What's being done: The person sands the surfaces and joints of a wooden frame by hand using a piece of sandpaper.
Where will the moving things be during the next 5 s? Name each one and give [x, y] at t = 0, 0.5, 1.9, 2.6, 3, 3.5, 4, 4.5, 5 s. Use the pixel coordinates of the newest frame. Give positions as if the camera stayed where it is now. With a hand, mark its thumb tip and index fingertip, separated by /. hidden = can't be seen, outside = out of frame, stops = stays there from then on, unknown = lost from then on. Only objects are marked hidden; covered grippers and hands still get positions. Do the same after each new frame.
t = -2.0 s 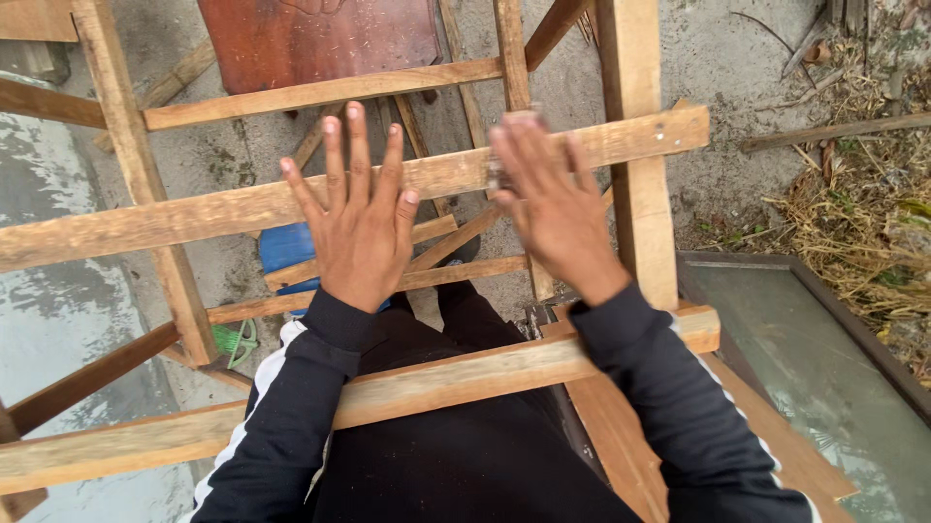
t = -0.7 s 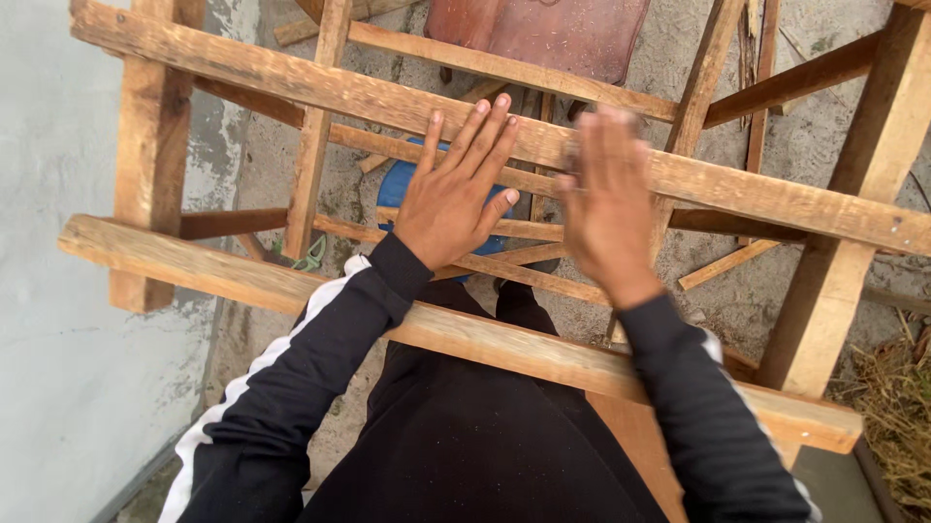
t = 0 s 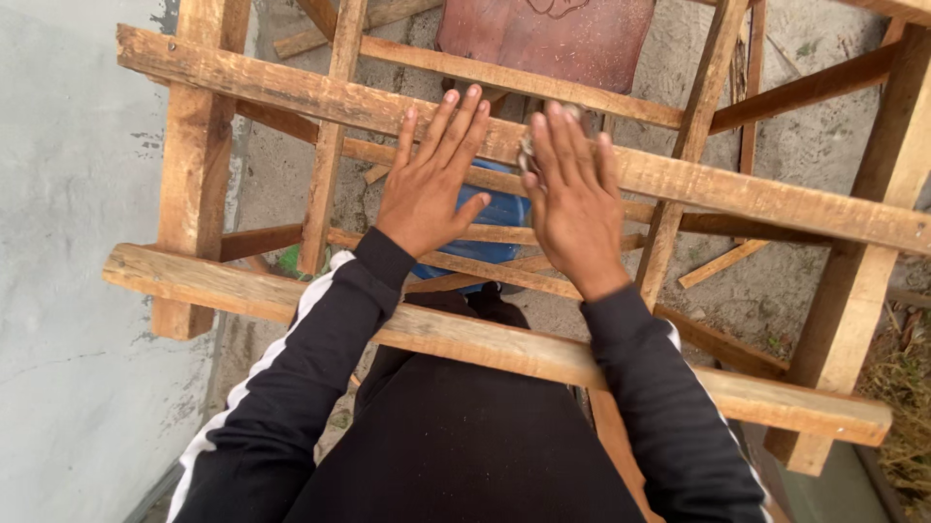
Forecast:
folded piece of sandpaper: [541, 139] [520, 146] [288, 84] [176, 60] [139, 12] [381, 110] [542, 142] [663, 173] [569, 159]
left hand: [489, 201]/[482, 108] [467, 199]/[444, 109] [218, 118]/[156, 22] [140, 121]/[81, 8] [106, 105]/[70, 10] [236, 118]/[226, 49] [354, 168]/[343, 100] [488, 124]/[488, 83] [510, 152]/[511, 99]
right hand: [527, 179]/[542, 123] [509, 176]/[525, 117] [296, 117]/[292, 62] [159, 90]/[164, 27] [132, 86]/[103, 12] [376, 144]/[371, 85] [528, 163]/[545, 113] [659, 191]/[680, 146] [564, 178]/[581, 134]

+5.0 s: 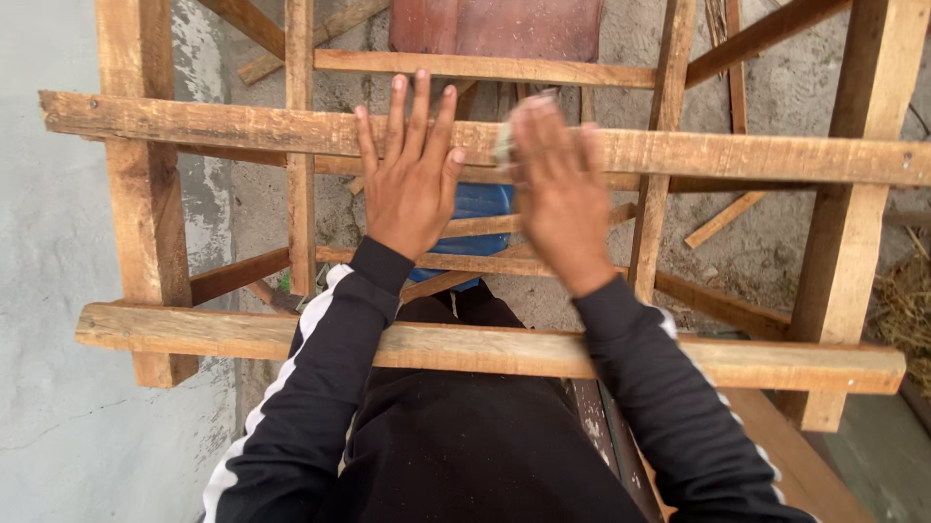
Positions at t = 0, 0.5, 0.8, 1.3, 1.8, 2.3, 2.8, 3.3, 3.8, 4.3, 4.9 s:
folded piece of sandpaper: [516, 139] [538, 132] [796, 152] outside outside outside outside outside outside outside outside
left hand: [453, 142]/[445, 87] [478, 146]/[470, 81] [646, 171]/[647, 101] [796, 158]/[807, 105] [796, 152]/[804, 104] [903, 157]/[901, 102] [925, 150]/[915, 93] outside/[902, 82] outside outside outside
right hand: [516, 161]/[524, 111] [523, 165]/[543, 108] [781, 181]/[816, 126] [911, 159]/outside [930, 167]/outside [927, 184]/outside outside outside outside outside outside

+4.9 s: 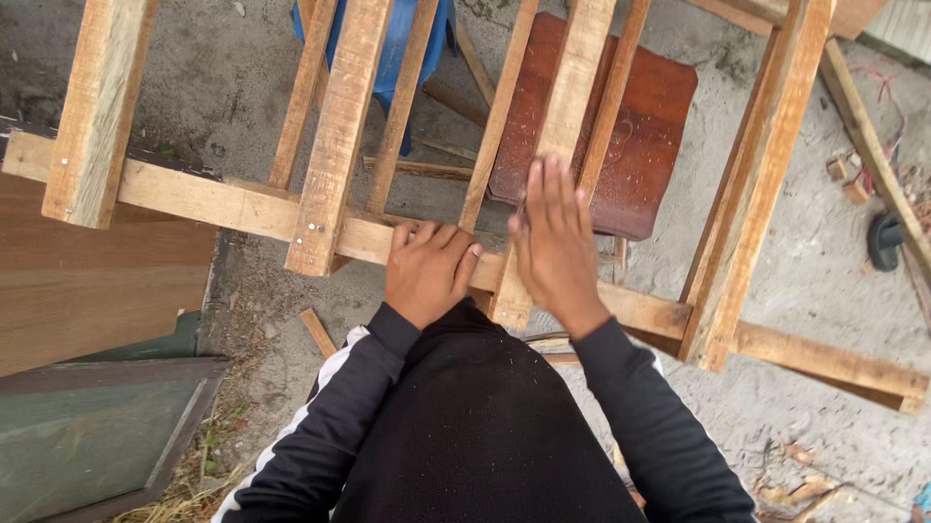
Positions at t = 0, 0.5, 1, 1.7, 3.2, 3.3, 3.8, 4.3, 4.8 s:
folded piece of sandpaper: [529, 200] [526, 178] [525, 188] hidden [535, 170] [533, 201] [549, 181] [564, 181] [545, 171]
left hand: [477, 246]/[467, 247] [475, 237]/[465, 240] [466, 225]/[456, 234] [462, 222]/[455, 232] [471, 229]/[462, 234] [473, 227]/[464, 233] [538, 238]/[519, 203] stops
right hand: [514, 216]/[538, 164] [524, 201]/[535, 151] [533, 226]/[514, 199] [537, 248]/[516, 214] [533, 184]/[543, 136] [519, 229]/[532, 177] [541, 171]/[536, 117] [539, 189]/[560, 151] [539, 178]/[554, 163]

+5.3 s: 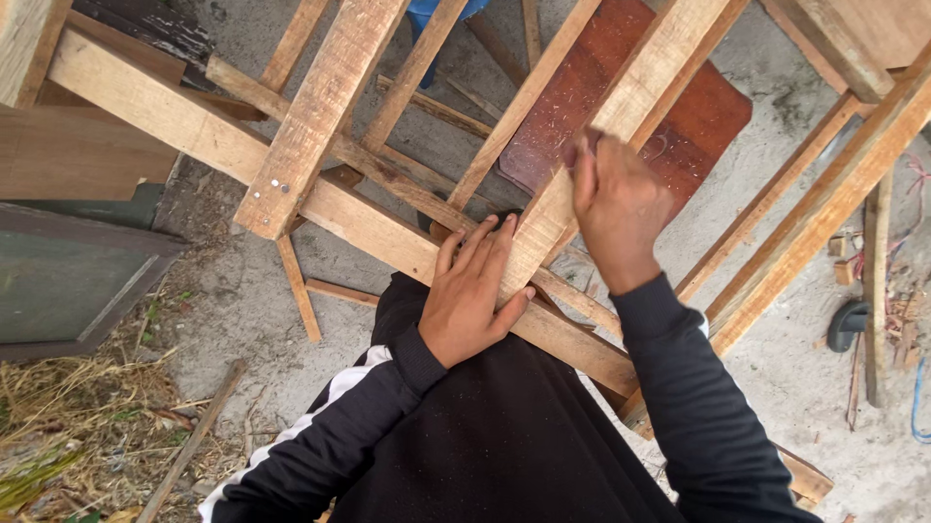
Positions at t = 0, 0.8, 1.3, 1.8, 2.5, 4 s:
folded piece of sandpaper: [582, 148] [597, 130] [616, 114] [566, 128] [577, 105] [637, 126]
left hand: [528, 291]/[505, 218] [527, 289]/[506, 224] [444, 212]/[436, 206] [438, 209]/[432, 211] [441, 209]/[437, 205] [574, 230]/[553, 165]
right hand: [571, 151]/[580, 161] [588, 131]/[612, 140] [622, 131]/[634, 114] [557, 135]/[571, 160] [572, 133]/[564, 117] [641, 115]/[642, 119]

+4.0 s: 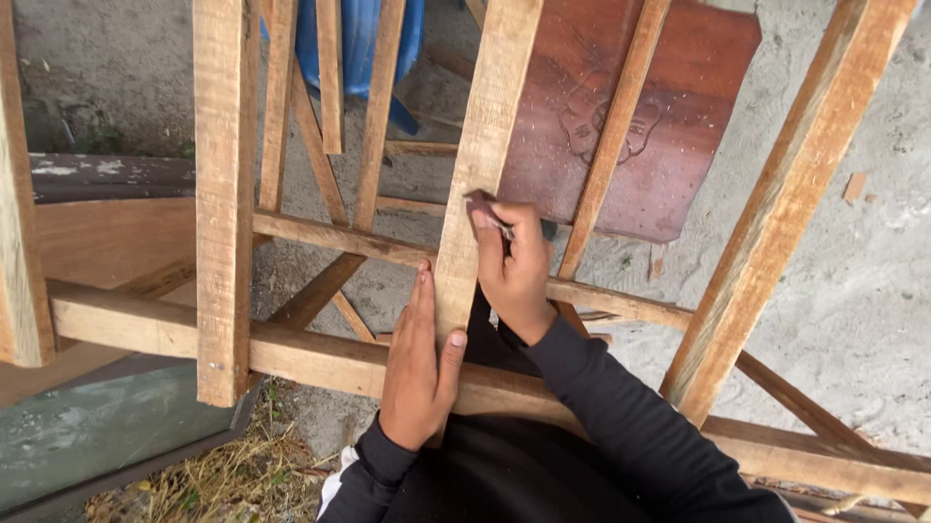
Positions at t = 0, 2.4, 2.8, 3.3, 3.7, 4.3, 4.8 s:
folded piece of sandpaper: [484, 211] hidden outside outside outside [516, 40] [483, 128]
left hand: [458, 332]/[421, 272] [424, 317]/[417, 272] [407, 322]/[412, 313] [396, 326]/[395, 320] [406, 332]/[401, 327] [395, 345]/[388, 336] [367, 339]/[371, 342]
right hand: [483, 200]/[490, 199] outside outside outside outside [496, 48]/[491, 57] [466, 140]/[472, 154]

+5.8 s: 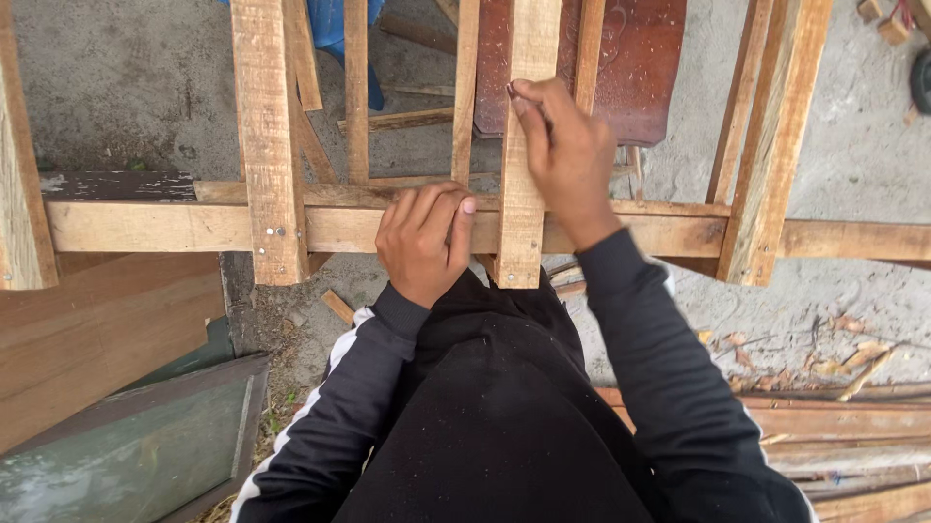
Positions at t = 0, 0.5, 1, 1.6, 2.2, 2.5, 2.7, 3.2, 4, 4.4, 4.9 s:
folded piece of sandpaper: [516, 93] [651, 206] [633, 224] [623, 226] [721, 222] [760, 202] [815, 105] [744, 151] [780, 120] [785, 214] [841, 216]
left hand: [467, 199]/[467, 201] [516, 215]/[515, 175] [551, 221]/[562, 172] [551, 225]/[563, 177] [618, 261]/[625, 228] [713, 231]/[706, 202] [709, 206]/[681, 211] [712, 197]/[683, 207] [705, 192]/[679, 202] [740, 194]/[722, 175] [816, 227]/[815, 197]
right hand: [523, 117]/[513, 109] [637, 203]/[636, 192] [630, 223]/[632, 217] [635, 234]/[635, 224] [719, 234]/[725, 221] [763, 210]/[767, 197] [806, 123]/[808, 109] [765, 158]/[749, 175] [790, 145]/[772, 141] [790, 227]/[790, 212] [845, 224]/[846, 213]

